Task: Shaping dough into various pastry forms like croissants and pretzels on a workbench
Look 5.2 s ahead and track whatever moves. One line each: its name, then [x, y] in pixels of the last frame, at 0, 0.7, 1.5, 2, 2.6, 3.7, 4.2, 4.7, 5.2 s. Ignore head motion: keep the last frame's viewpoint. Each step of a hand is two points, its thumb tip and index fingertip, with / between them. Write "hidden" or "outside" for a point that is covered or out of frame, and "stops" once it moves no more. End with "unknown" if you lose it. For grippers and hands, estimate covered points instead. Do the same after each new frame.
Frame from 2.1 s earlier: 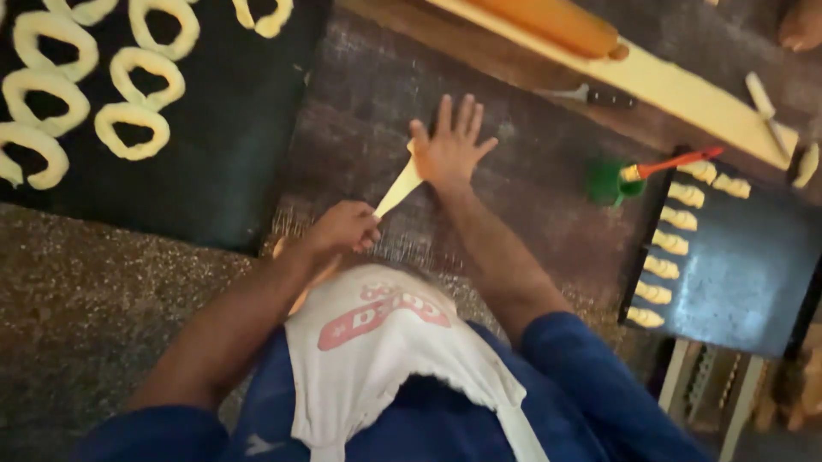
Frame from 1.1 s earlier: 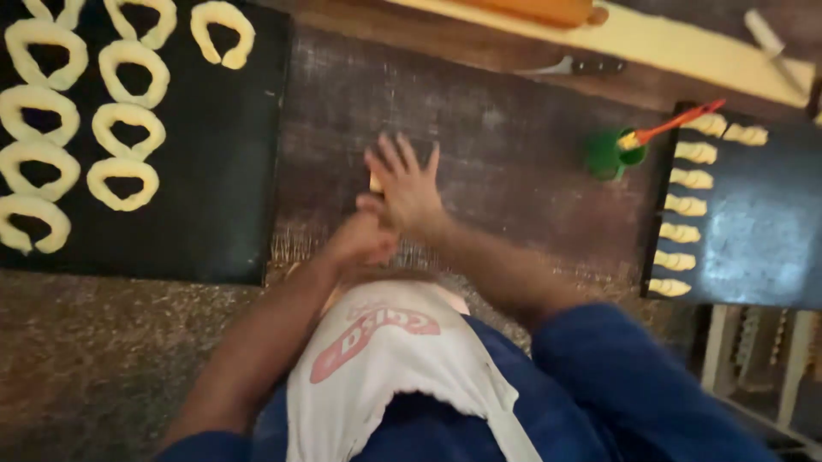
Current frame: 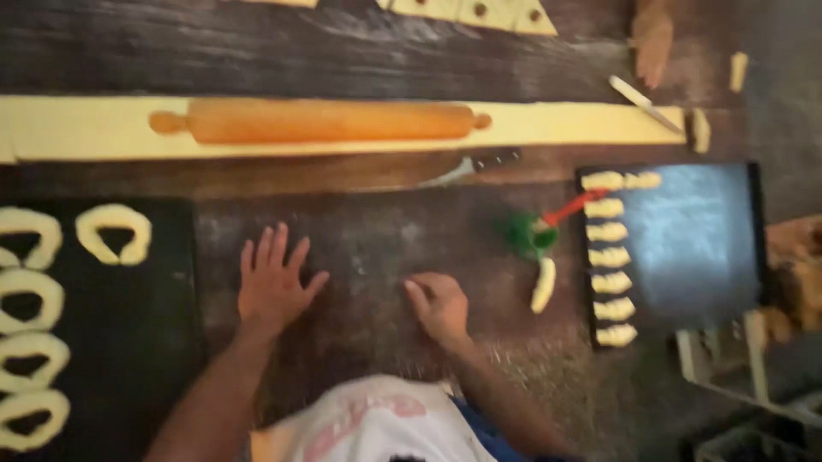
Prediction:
filled croissant dough piece: hidden outside [408, 62] [431, 70] [497, 118] [368, 412] [383, 364] [372, 341] [366, 335]
filled croissant dough piece: hidden outside [383, 85] [394, 83] [315, 168] [266, 279] stops
left hand: [326, 281]/[304, 248] [328, 269]/[312, 238] [324, 248]/[313, 238] [378, 90]/[372, 97] [295, 177]/[289, 181] [349, 356]/[386, 373] [377, 332]/[374, 326] [364, 319]/[371, 308] [361, 349]/[361, 338]
right hand: [411, 281]/[417, 277] outside [421, 59]/[434, 45] [439, 74]/[453, 59] [504, 144]/[532, 122] [411, 419]/[420, 392] [406, 378]/[408, 380] [378, 327]/[383, 304] [373, 349]/[367, 341]

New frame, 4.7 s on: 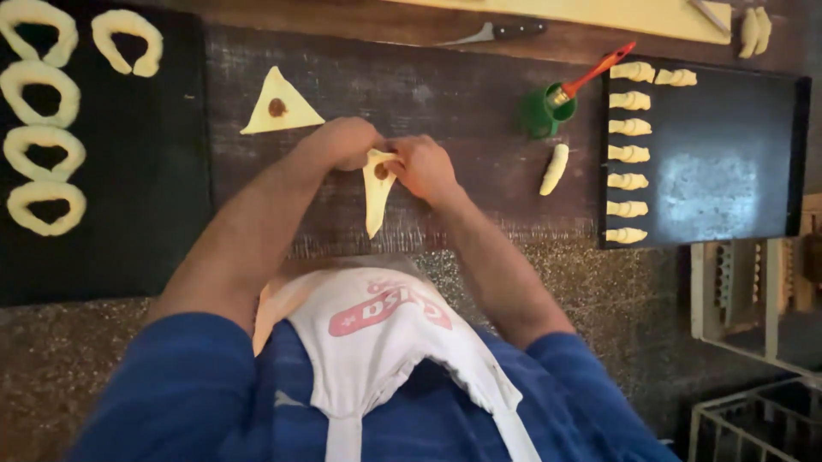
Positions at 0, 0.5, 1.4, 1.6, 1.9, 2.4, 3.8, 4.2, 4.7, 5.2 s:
filled croissant dough piece: [379, 182] [372, 176] [371, 156] [373, 170] [372, 168] [367, 170] [370, 160] [365, 164] [368, 161] [363, 171]
left hand: [373, 159]/[380, 154] [367, 189]/[368, 180] [372, 194]/[370, 178] [361, 180]/[354, 164] [361, 197]/[357, 183] [353, 186]/[352, 175] [365, 185]/[359, 153] [359, 176]/[359, 146] [379, 166]/[353, 149] [361, 180]/[337, 156]
right hand: [386, 163]/[392, 142] [379, 191]/[373, 182] [376, 202]/[374, 174] [393, 178]/[397, 166] [376, 202]/[380, 187] [385, 202]/[386, 183] [358, 208]/[387, 157] [356, 203]/[375, 152] [374, 218]/[384, 164] [368, 179]/[381, 160]

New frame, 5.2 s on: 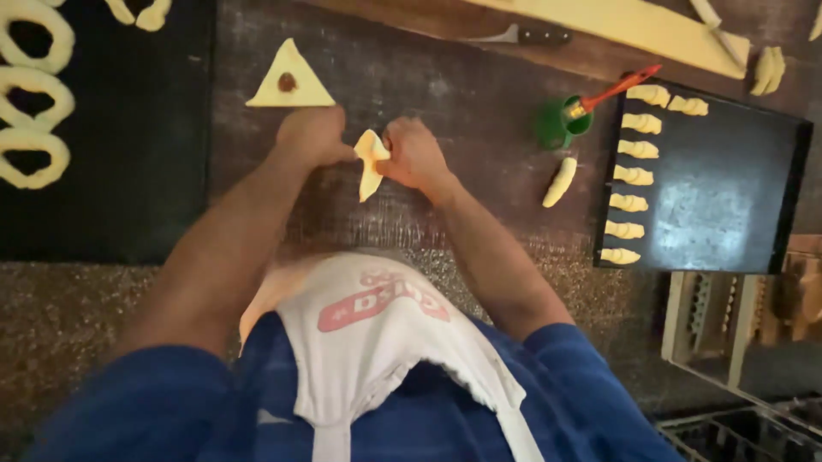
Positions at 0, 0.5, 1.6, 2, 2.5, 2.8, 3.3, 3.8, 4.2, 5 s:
filled croissant dough piece: [371, 157] [381, 125] [394, 128] [370, 137] [338, 204] [473, 178] [521, 166] stops
filled croissant dough piece: [288, 81] [288, 81] [288, 81] [288, 81] [288, 81] [309, 78] [379, 145] [394, 157] [374, 150] [356, 168]
left hand: [368, 166]/[344, 138] [372, 158]/[374, 164] [377, 153]/[379, 163] [368, 199]/[365, 203] [267, 111]/[261, 102] [280, 98]/[270, 76] [338, 148]/[347, 128] [394, 127]/[396, 131] [394, 108]/[388, 108] [346, 177]/[353, 171]
right hand: [374, 166]/[390, 148] [381, 130]/[385, 100] [370, 101]/[392, 79] [336, 98]/[374, 51] [323, 216]/[333, 179] [464, 191]/[491, 174] [430, 162]/[423, 145] [407, 156]/[402, 163] [369, 225]/[366, 231] [364, 184]/[357, 172]

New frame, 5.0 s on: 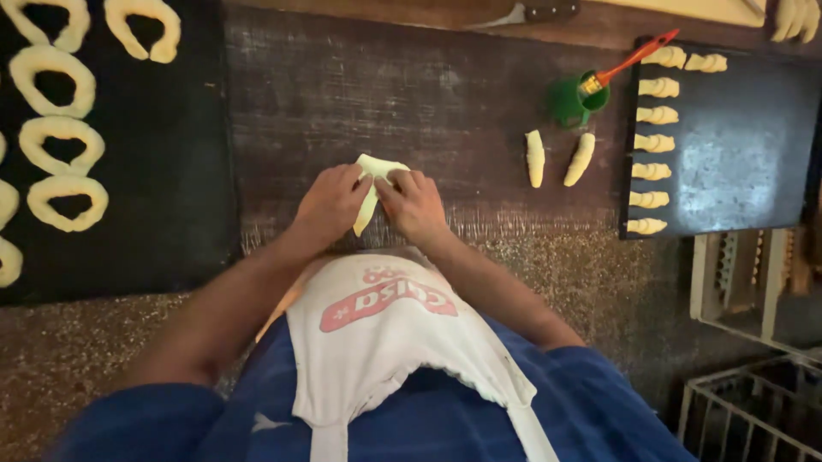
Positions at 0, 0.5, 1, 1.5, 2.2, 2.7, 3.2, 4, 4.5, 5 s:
filled croissant dough piece: [374, 180] [374, 164] [370, 167] [373, 167] [370, 180] [371, 168] [368, 164] [370, 174] [368, 175] [368, 184]
left hand: [365, 189]/[370, 182] [368, 192]/[369, 186] [359, 189]/[353, 185] [363, 197]/[354, 181] [367, 184]/[348, 162] [364, 172]/[345, 162] [359, 189]/[358, 157] [373, 172]/[348, 167] [370, 174]/[351, 163] [358, 188]/[349, 141]
right hand: [383, 195]/[375, 184] [382, 201]/[387, 192] [394, 190]/[396, 177] [383, 205]/[386, 196] [383, 184]/[400, 173] [372, 175]/[395, 171] [358, 222]/[379, 165] [382, 174]/[392, 168] [378, 179]/[396, 170] [368, 190]/[381, 161]

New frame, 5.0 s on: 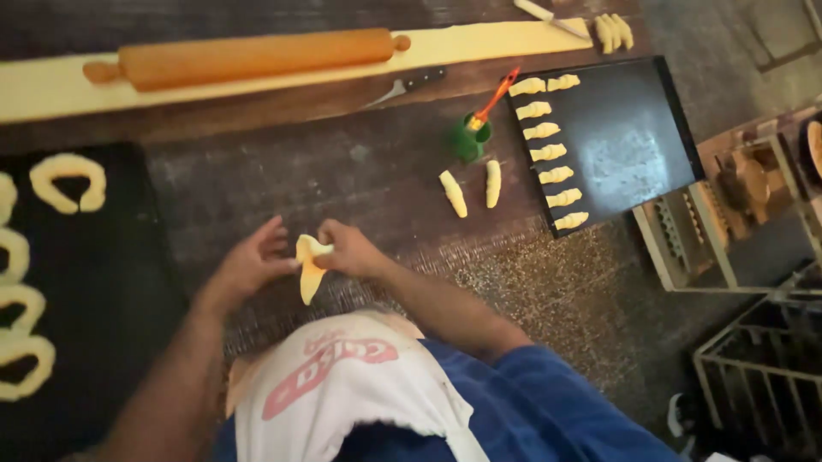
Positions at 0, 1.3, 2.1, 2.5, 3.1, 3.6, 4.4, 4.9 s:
filled croissant dough piece: [311, 261] [311, 219] [300, 243] [281, 271] [278, 213] [275, 282] [413, 268] [476, 255]
left hand: [302, 266]/[285, 229] [321, 234]/[310, 217] [304, 273]/[307, 286] [305, 297]/[309, 308] [309, 271]/[313, 276] [270, 324]/[273, 323] [381, 273]/[379, 258] [450, 258]/[438, 235]
right hand: [313, 266]/[319, 238] [314, 221]/[311, 209] [268, 228]/[265, 192] [299, 272]/[275, 245] [240, 194]/[252, 153] [264, 289]/[267, 239] [422, 279]/[423, 260] [466, 276]/[459, 255]

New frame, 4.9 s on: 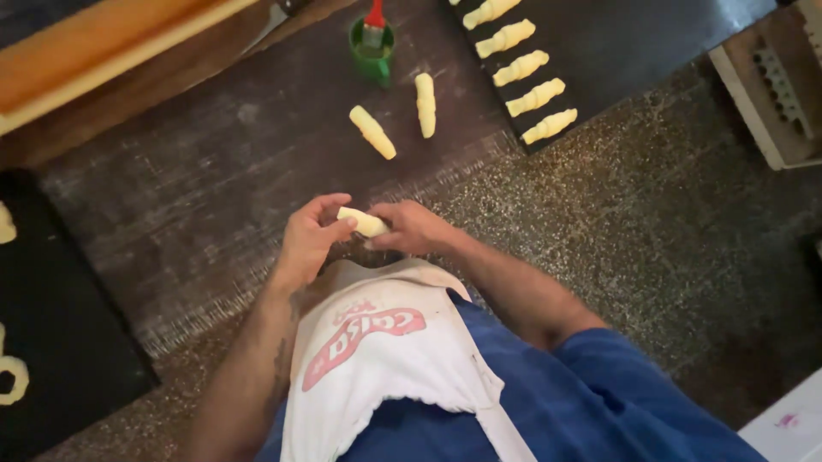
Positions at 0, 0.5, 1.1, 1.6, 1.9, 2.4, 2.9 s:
filled croissant dough piece: [363, 223] [380, 123] [332, 129] hidden hidden hidden hidden
left hand: [357, 225]/[345, 200] [300, 244]/[286, 228] [168, 192]/[142, 180] [152, 177]/[120, 162] [152, 175]/[125, 160] [161, 179]/[137, 167] [168, 180]/[138, 164]
right hand: [370, 245]/[366, 219] [381, 176]/[401, 150] [237, 194]/[249, 180] outside outside outside outside

